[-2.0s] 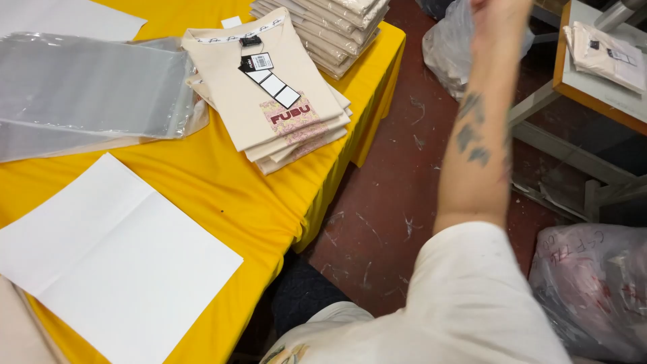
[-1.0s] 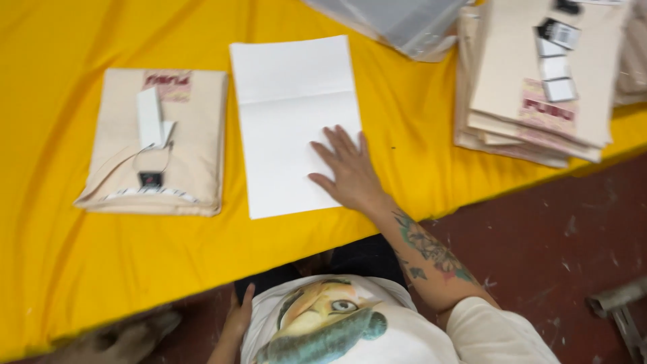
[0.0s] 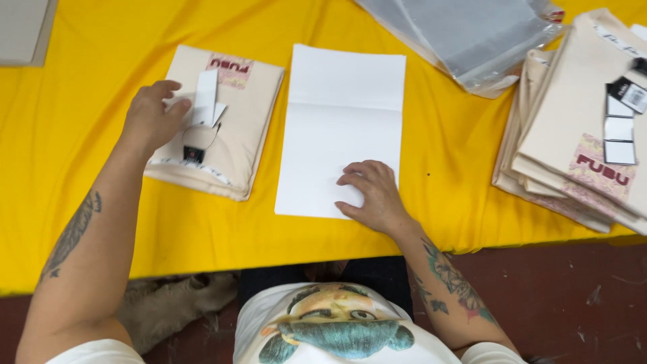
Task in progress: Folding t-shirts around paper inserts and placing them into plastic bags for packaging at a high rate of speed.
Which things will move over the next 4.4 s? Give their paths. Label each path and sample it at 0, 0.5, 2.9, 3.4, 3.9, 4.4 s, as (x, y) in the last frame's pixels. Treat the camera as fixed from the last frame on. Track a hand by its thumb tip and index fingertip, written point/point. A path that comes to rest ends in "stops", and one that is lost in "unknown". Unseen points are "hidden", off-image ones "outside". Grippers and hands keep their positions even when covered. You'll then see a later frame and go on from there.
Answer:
stack of white paper sheets: (342, 131) (342, 138) hidden hidden hidden (400, 111)
left hand: (187, 101)/(176, 87) (184, 29)/(188, 40) unknown
right hand: (338, 204)/(341, 185) (316, 148)/(327, 125) unknown

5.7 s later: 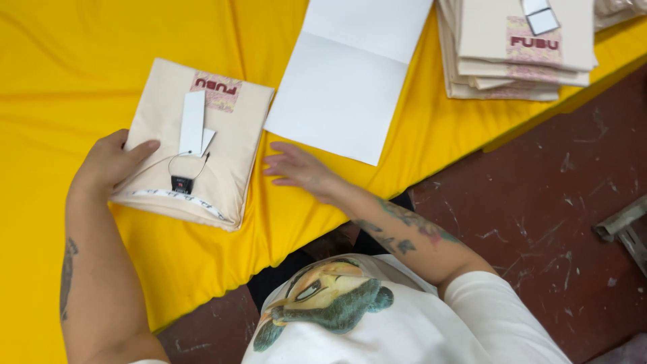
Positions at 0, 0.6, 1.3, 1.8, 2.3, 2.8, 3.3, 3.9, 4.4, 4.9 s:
folded cream FUBU t-shirt: (195, 144) (265, 127) (248, 110) (196, 91) (314, 114) (327, 110) (325, 104) (325, 104) (321, 108) (321, 108)
stack of white paper sheets: (349, 71) (349, 71) (371, 44) (357, 55) (360, 29) (360, 24) (353, 11) outside stops
thin white paper sheet: hidden hidden hidden hidden (355, 11) (350, 17) (343, 14) (351, 11) (329, 44) (333, 41)
left hand: (152, 141)/(140, 145) (197, 121)/(199, 103) (227, 159)/(231, 148) (183, 150)/(185, 134) (287, 150)/(287, 137) (310, 143)/(302, 133) (305, 136)/(305, 129) (299, 135)/(301, 130) (271, 144)/(236, 123) (336, 139)/(336, 106)
right hand: (275, 162)/(272, 146) (310, 145)/(303, 122) (331, 144)/(327, 122) (338, 144)/(343, 153) (391, 17)/outside (399, 21)/(394, 20) (400, 19)/(391, 10) (395, 14)/(397, 2) (367, 69)/(369, 67) (372, 69)/(371, 68)

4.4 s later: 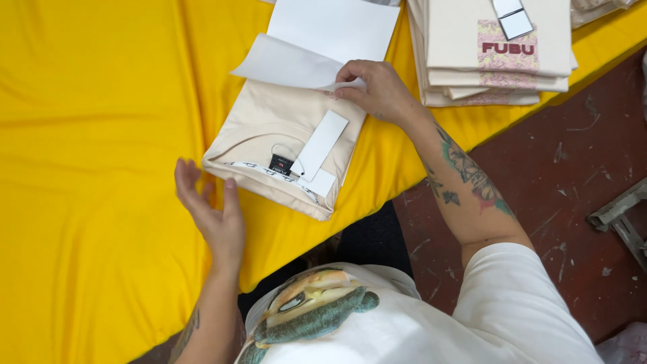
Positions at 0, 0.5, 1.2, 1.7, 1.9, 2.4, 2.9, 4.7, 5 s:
folded cream FUBU t-shirt: (288, 136) (288, 136) (288, 136) (270, 147) (284, 162) (349, 142) (351, 127) (235, 173) (139, 239)
thin white paper sheet: (293, 66) (297, 62) (298, 83) (277, 87) (308, 97) (379, 96) (381, 70) (251, 165) (161, 193)
left hand: (234, 181)/(194, 162) (307, 167)/(305, 131) (264, 141)/(258, 115) (271, 211)/(267, 189) (278, 208)/(279, 192) (330, 112)/(335, 102) (255, 199)/(231, 185) unknown
right hand: (336, 91)/(338, 88) (341, 91)/(341, 89) (339, 95)/(335, 85) (291, 93)/(287, 72) (319, 127)/(286, 91) (392, 77)/(381, 71) (404, 118)/(394, 105) (295, 183)/(287, 135) (188, 212)/(170, 169)

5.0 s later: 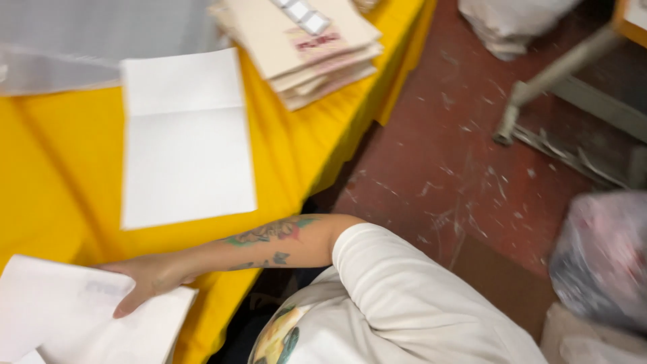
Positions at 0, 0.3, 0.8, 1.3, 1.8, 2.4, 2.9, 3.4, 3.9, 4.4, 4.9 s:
folded cream FUBU t-shirt: (298, 25) (298, 25) (298, 25) (298, 25) (298, 25) (298, 25) (331, 14) (239, 182) (159, 244) (160, 238) (164, 238)
stack of white paper sheets: (187, 136) (187, 136) (187, 136) (187, 136) (190, 150) (168, 164) stops
thin white paper sheet: (91, 313) outside outside outside stops
right hand: (117, 314)/(84, 282) outside outside (159, 185)/(142, 167) (211, 93)/(218, 66) (390, 48)/(371, 50) (356, 62)/(346, 40) (277, 168)/(249, 136) (236, 134)/(241, 123) (240, 127)/(242, 130) (225, 122)/(213, 126)

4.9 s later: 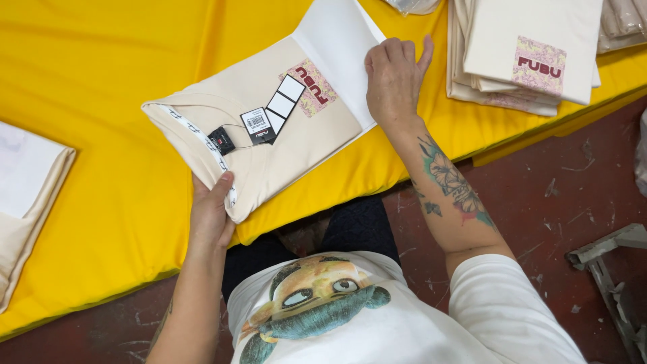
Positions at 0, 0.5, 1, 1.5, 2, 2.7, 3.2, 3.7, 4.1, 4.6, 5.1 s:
folded cream FUBU t-shirt: (255, 123) (248, 132) (261, 124) (270, 129) (265, 126) (81, 31) (111, 41) stops
folded cream FUBU t-shirt: (533, 42) (533, 42) (533, 42) (533, 42) (533, 42) (533, 42) (533, 42) (533, 42) (541, 38) (379, 133) (250, 122)
thin white paper sheet: (342, 56) (296, 92) (305, 90) (310, 93) (305, 88) outside (156, 3) stops
left hand: (229, 173)/(205, 152) (227, 173)/(205, 153) (215, 170)/(157, 150) (254, 121)/(256, 107) (216, 157)/(177, 133) (56, 88)/(28, 71) (20, 63)/outside (400, 52)/(402, 58) (490, 90)/(482, 95) (304, 118)/(316, 104) (216, 158)/(196, 135)
right hand: (382, 63)/(372, 60) (327, 75)/(325, 56) (318, 101)/(322, 82) (319, 99)/(322, 84) (323, 102)/(325, 84) (175, 23)/outside (236, 49)/(233, 5) (608, 71)/(604, 83) (561, 71)/(524, 71) (436, 153)/(432, 126) (362, 65)/(375, 60)

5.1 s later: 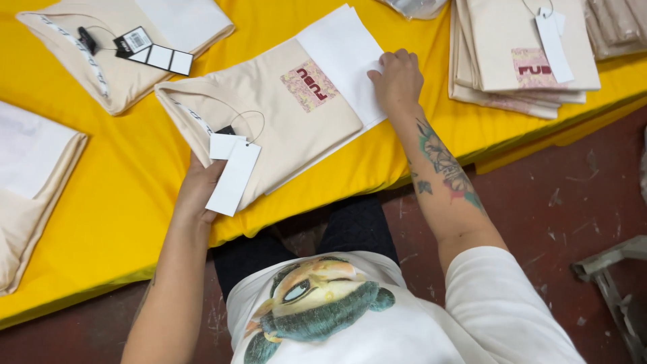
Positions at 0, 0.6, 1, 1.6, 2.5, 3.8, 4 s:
folded cream FUBU t-shirt: (263, 121) (268, 118) (268, 121) (277, 118) (130, 14) (135, 24) (135, 24)
folded cream FUBU t-shirt: (531, 40) (531, 40) (531, 40) (531, 40) (531, 40) (525, 46) (516, 92)
thin white paper sheet: (344, 59) (348, 58) (309, 78) (309, 89) outside outside outside
left hand: (229, 155)/(210, 133) (235, 145)/(214, 123) (238, 145)/(218, 124) (234, 149)/(211, 128) (93, 38)/(68, 36) (522, 114)/(516, 123) (443, 111)/(462, 126)
right hand: (371, 71)/(383, 66) (383, 48)/(383, 54) (335, 50)/(327, 41) (320, 106)/(315, 81) (190, 9)/outside (570, 79)/(545, 85) (551, 126)/(544, 111)

